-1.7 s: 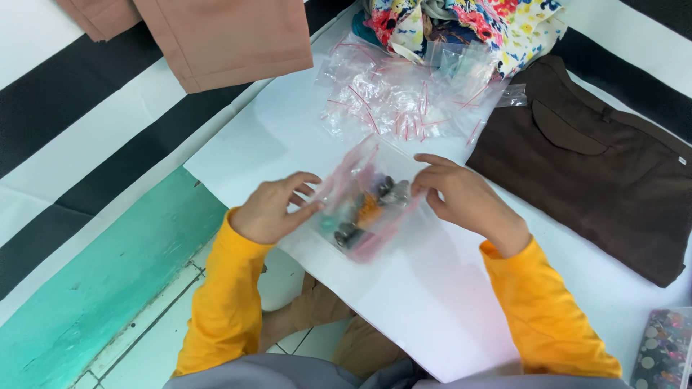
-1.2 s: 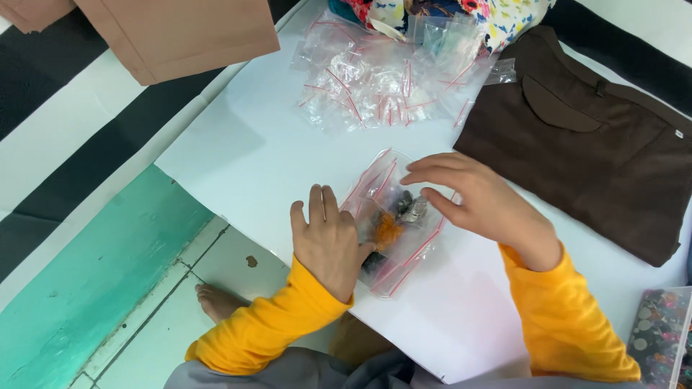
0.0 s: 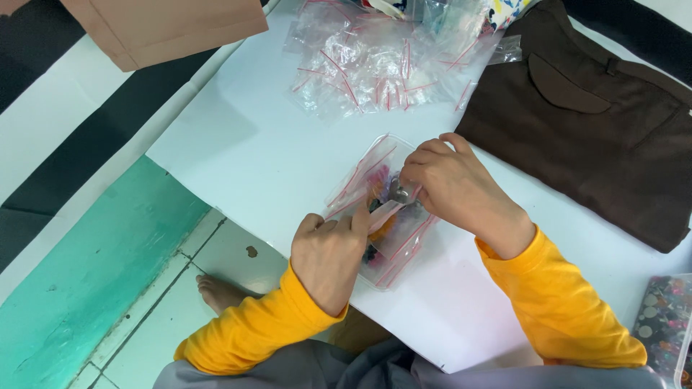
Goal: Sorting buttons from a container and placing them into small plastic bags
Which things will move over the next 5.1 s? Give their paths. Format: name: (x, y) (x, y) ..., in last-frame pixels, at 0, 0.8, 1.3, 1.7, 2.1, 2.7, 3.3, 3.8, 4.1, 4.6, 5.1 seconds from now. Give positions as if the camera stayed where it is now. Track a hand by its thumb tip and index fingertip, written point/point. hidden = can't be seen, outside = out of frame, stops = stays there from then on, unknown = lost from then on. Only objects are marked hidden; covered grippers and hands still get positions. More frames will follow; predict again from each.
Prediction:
left hand: (355, 227)/(356, 234) (369, 162)/(371, 149) (392, 178)/(392, 160) (397, 182)/(389, 173) (378, 186)/(368, 178) (362, 194)/(355, 188) (366, 179)/(373, 186) (373, 185)/(367, 181) (371, 180)/(361, 179) (370, 184)/(366, 180) (373, 186)/(367, 179)
right hand: (424, 189)/(413, 185) (434, 182)/(427, 176) (417, 183)/(402, 132) (410, 187)/(399, 155) (401, 185)/(398, 174) (401, 177)/(393, 172) (414, 191)/(415, 193) (418, 206)/(398, 201) (413, 192)/(400, 189) (443, 203)/(423, 203) (424, 180)/(413, 187)

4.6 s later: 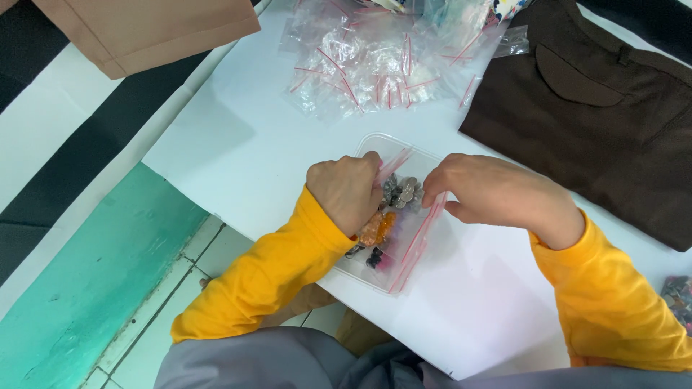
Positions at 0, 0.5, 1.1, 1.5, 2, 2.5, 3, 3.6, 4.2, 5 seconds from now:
left hand: (370, 185)/(366, 181) (374, 187)/(367, 180) (386, 199)/(360, 185) (342, 228)/(327, 209) (352, 214)/(336, 209) (357, 219)/(344, 219) (363, 223)/(348, 214) (354, 215)/(338, 208) (352, 217)/(341, 212) (358, 215)/(344, 190)
right hand: (446, 204)/(426, 204) (426, 181)/(415, 187) (468, 197)/(421, 191) (387, 227)/(390, 235) (388, 237)/(389, 243) (398, 235)/(388, 236) (373, 243)/(390, 248) (376, 246)/(371, 243) (396, 215)/(407, 224) (401, 190)/(381, 191)

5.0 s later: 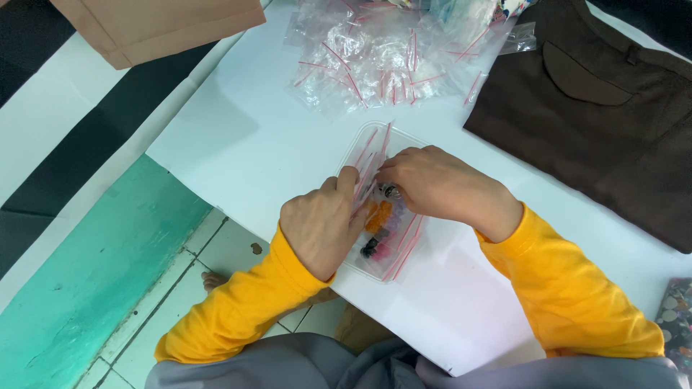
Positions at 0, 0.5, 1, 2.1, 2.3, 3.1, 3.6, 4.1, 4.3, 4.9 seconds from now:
clear plastic tub of bagged buttons: (387, 203) (387, 203) (387, 203) (387, 203) (387, 203) (387, 203) (378, 204) (339, 181) (305, 167) (276, 145)
left hand: (360, 211)/(347, 186) (363, 212)/(346, 206) (366, 215)/(351, 179) (366, 207)/(349, 194) (365, 207)/(339, 187) (357, 223)/(326, 182) (344, 259)/(322, 207) (334, 260)/(283, 202) (313, 233)/(251, 192) (288, 207)/(227, 174)
right hand: (404, 187)/(384, 188) (408, 206)/(384, 208) (415, 192)/(396, 200) (407, 163)/(398, 138) (404, 195)/(404, 191) (371, 224)/(369, 231) (466, 188)/(463, 132) (374, 197)/(382, 140) (342, 183)/(349, 127) (328, 163)/(319, 114)

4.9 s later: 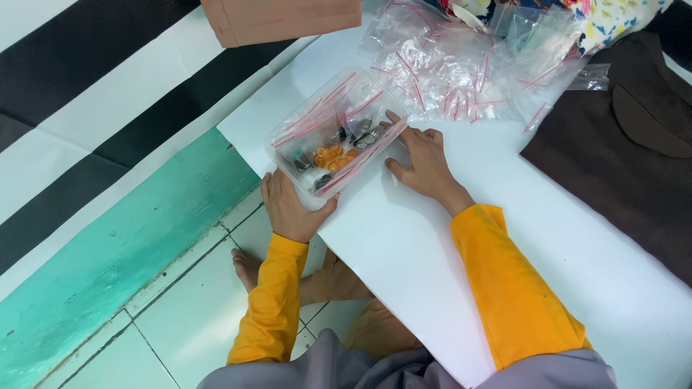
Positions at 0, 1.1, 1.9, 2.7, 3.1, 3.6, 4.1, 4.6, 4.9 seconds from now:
left hand: (338, 197)/(289, 156) (404, 228)/(381, 201) (572, 314)/(590, 279) outside outside outside outside outside outside
right hand: (385, 162)/(386, 115) (430, 215)/(430, 189) (617, 331)/(632, 309) outside outside outside outside outside outside

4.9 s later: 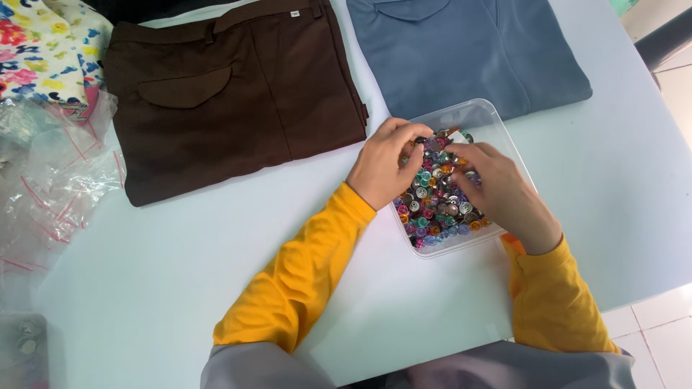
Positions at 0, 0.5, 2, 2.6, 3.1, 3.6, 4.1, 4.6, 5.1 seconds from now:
left hand: (418, 145)/(429, 133) (428, 184)/(434, 176) (424, 203)/(444, 149) (418, 159)/(434, 136) (429, 220)/(441, 169) (418, 184)/(419, 180) (431, 207)/(442, 165) (415, 179)/(425, 158) (411, 186)/(413, 182)
right hand: (456, 177)/(447, 149) (437, 228)/(424, 228) (437, 228)/(425, 196) (458, 169)/(452, 155) (436, 222)/(438, 169) (454, 195)/(442, 175) (460, 163)/(452, 152) (442, 204)/(437, 169) (460, 177)/(451, 174)

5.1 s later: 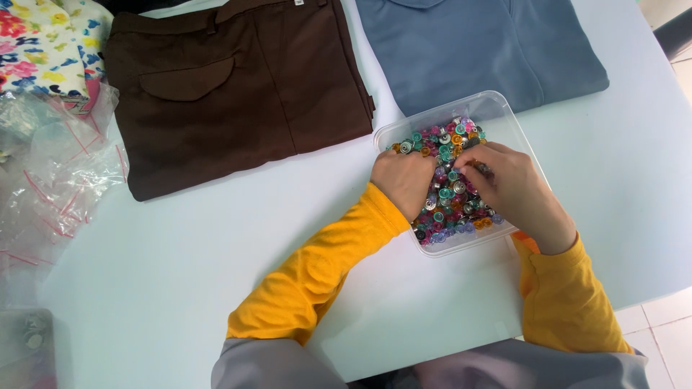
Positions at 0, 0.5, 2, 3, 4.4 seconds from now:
left hand: (415, 180)/(417, 176) (424, 169)/(436, 168) (305, 227)/(313, 219) (289, 210)/(286, 183) (438, 166)/(438, 160)
right hand: (466, 170)/(457, 167) (460, 176)/(451, 168) (332, 284)/(325, 283) (314, 213)/(306, 200) (443, 217)/(440, 160)

